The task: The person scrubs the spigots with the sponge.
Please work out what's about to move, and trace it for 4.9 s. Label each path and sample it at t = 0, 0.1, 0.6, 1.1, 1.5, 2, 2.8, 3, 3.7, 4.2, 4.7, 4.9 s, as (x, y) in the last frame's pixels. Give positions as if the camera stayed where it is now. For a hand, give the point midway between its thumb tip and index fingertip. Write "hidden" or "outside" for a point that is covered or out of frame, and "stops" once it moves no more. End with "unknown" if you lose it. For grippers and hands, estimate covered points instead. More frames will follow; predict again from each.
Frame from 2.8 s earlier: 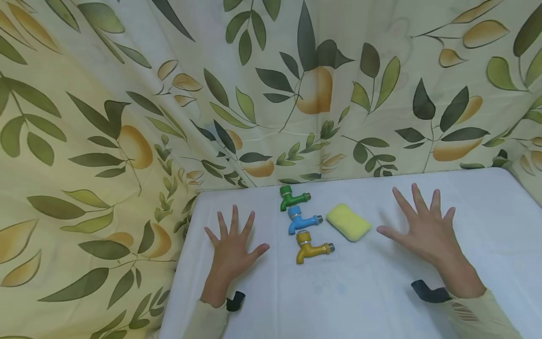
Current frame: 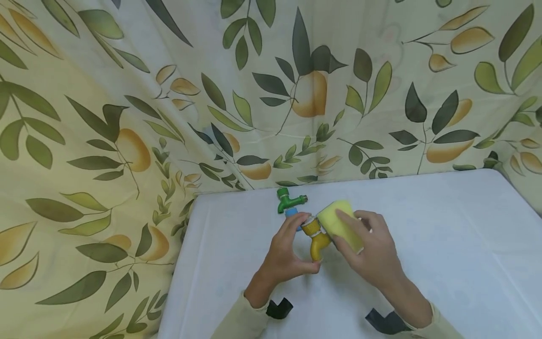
yellow spigot: (318, 238) (315, 251) (317, 242) (318, 257) (311, 259) (307, 240) (315, 252) (318, 253) (317, 254) (316, 255) (308, 244) (300, 241)

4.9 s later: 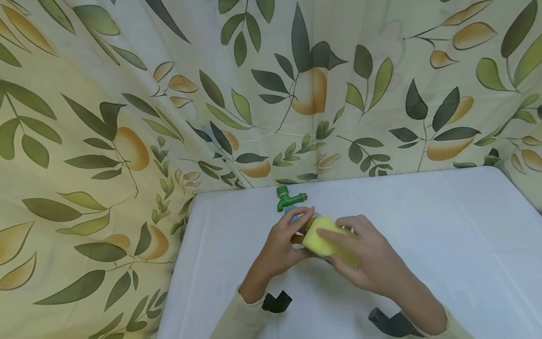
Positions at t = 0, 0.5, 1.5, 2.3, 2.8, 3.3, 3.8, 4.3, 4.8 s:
yellow spigot: (300, 239) (301, 243) (313, 251) (312, 218) (315, 219) (322, 240) (323, 248) (316, 228) (312, 216)
yellow sponge: (329, 239) (329, 238) (331, 237) (329, 246) (327, 252) (344, 225) (338, 224) (342, 223) (351, 219)
left hand: (327, 232) (329, 235) (321, 234) (314, 233) (312, 233) (318, 240) (327, 246) (315, 226) (305, 215)
right hand: (334, 241) (337, 237) (338, 234) (334, 251) (335, 254) (345, 233) (341, 231) (345, 228) (355, 221)

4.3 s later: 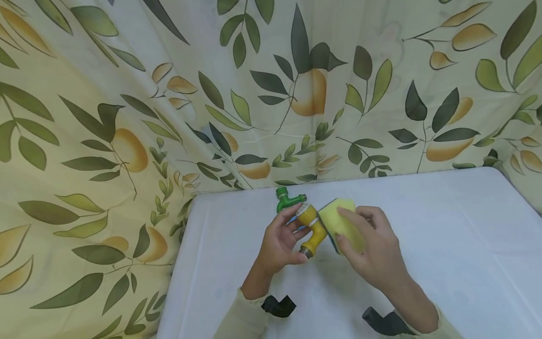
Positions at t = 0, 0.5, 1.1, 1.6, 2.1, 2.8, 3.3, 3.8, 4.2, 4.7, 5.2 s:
yellow spigot: (316, 230) (312, 218) (315, 211) (314, 213) (313, 216) (324, 237) (322, 239) (319, 240) stops
yellow sponge: (342, 225) (351, 221) (327, 245) (333, 239) (340, 234) (347, 226) (350, 220) (348, 221) (343, 231) (344, 229) (339, 229)
left hand: (315, 228) (305, 217) (310, 217) (309, 219) (308, 221) (325, 231) (332, 237) (333, 244) (334, 246) (336, 244) (334, 235)
right hand: (345, 230) (355, 223) (339, 241) unknown

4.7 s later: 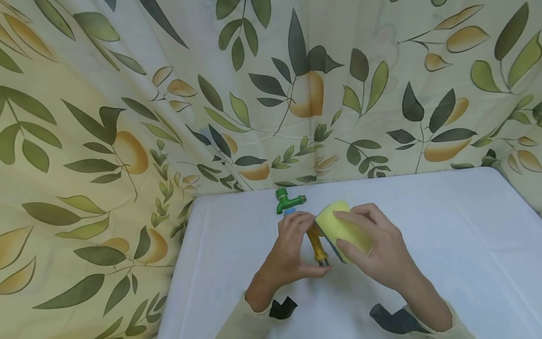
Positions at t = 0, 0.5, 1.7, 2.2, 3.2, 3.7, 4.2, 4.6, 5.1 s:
yellow spigot: (316, 241) (315, 241) (307, 228) (310, 228) (307, 225) (315, 227) (318, 234) (316, 232) (310, 227)
yellow sponge: (342, 229) (337, 229) (343, 224) (342, 222) (347, 221) (351, 218) (345, 213) (351, 218) (358, 218)
left hand: (334, 244) (333, 234) (320, 225) (323, 225) (312, 217) (319, 226) (334, 245) (321, 233) (312, 223)
right hand: (348, 225) (343, 226) (348, 224) (346, 222) (347, 226) (350, 221) (347, 218) (357, 210) (363, 212)

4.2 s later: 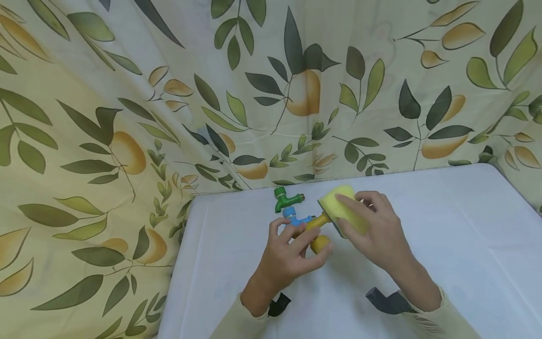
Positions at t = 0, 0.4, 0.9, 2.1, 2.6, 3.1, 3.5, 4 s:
yellow spigot: (316, 233) (314, 231) (307, 226) (310, 233) (310, 246) (311, 249) (310, 249) (304, 248)
yellow sponge: (343, 211) (349, 216) (356, 215) (340, 228) (365, 216) (374, 224) stops
left hand: (332, 243) (319, 231) (310, 221) (317, 219) (317, 230) (318, 237) (314, 235) (304, 229)
right hand: (345, 216) (355, 207) (360, 210) (352, 224) (372, 216) (380, 223) stops

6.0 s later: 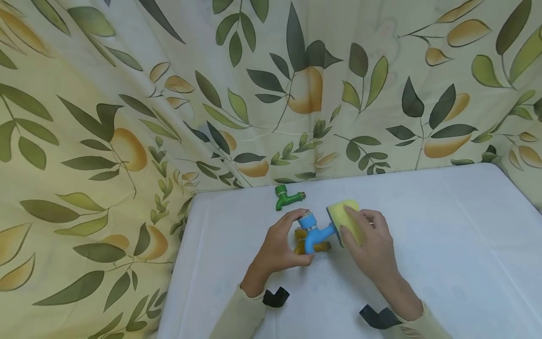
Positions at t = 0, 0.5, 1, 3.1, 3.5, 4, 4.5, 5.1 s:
blue spigot: (315, 234) (316, 242) (303, 224) (318, 238) (312, 223) (316, 241) (305, 233) (303, 235)
yellow sponge: hidden (331, 233) (323, 238) (339, 223) (328, 244) (336, 229) (331, 244) (333, 245)
left hand: (320, 234) (327, 233) stops

